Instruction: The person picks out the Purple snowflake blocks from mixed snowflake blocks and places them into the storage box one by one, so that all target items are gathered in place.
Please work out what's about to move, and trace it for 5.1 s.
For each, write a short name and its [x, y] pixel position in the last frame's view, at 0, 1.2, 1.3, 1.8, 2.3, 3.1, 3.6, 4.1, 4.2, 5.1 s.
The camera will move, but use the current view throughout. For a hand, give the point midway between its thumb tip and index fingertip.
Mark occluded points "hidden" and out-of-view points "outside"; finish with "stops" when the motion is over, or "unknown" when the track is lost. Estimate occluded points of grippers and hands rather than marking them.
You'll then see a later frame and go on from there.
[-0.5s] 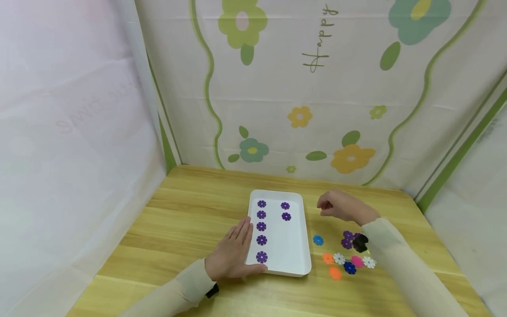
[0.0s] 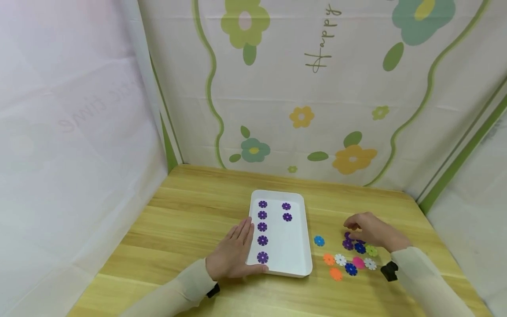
purple snowflake block: [349, 236] [339, 226] [334, 223] [300, 216] [287, 225] stops
right hand: [348, 235] [342, 226] [337, 223] [303, 215] [288, 223] [293, 220] [331, 218] [362, 234] [363, 238] [364, 240]

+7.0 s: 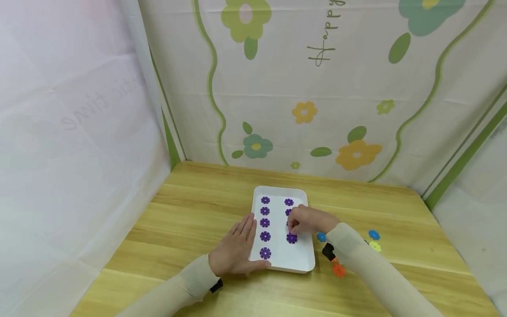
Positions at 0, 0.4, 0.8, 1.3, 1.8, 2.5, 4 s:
purple snowflake block: [351, 242] [351, 242] [351, 242] [351, 242] [351, 240] [349, 239] [295, 254]
right hand: [291, 236] [302, 226] [338, 222] [356, 241] [350, 246] [352, 240] [295, 252]

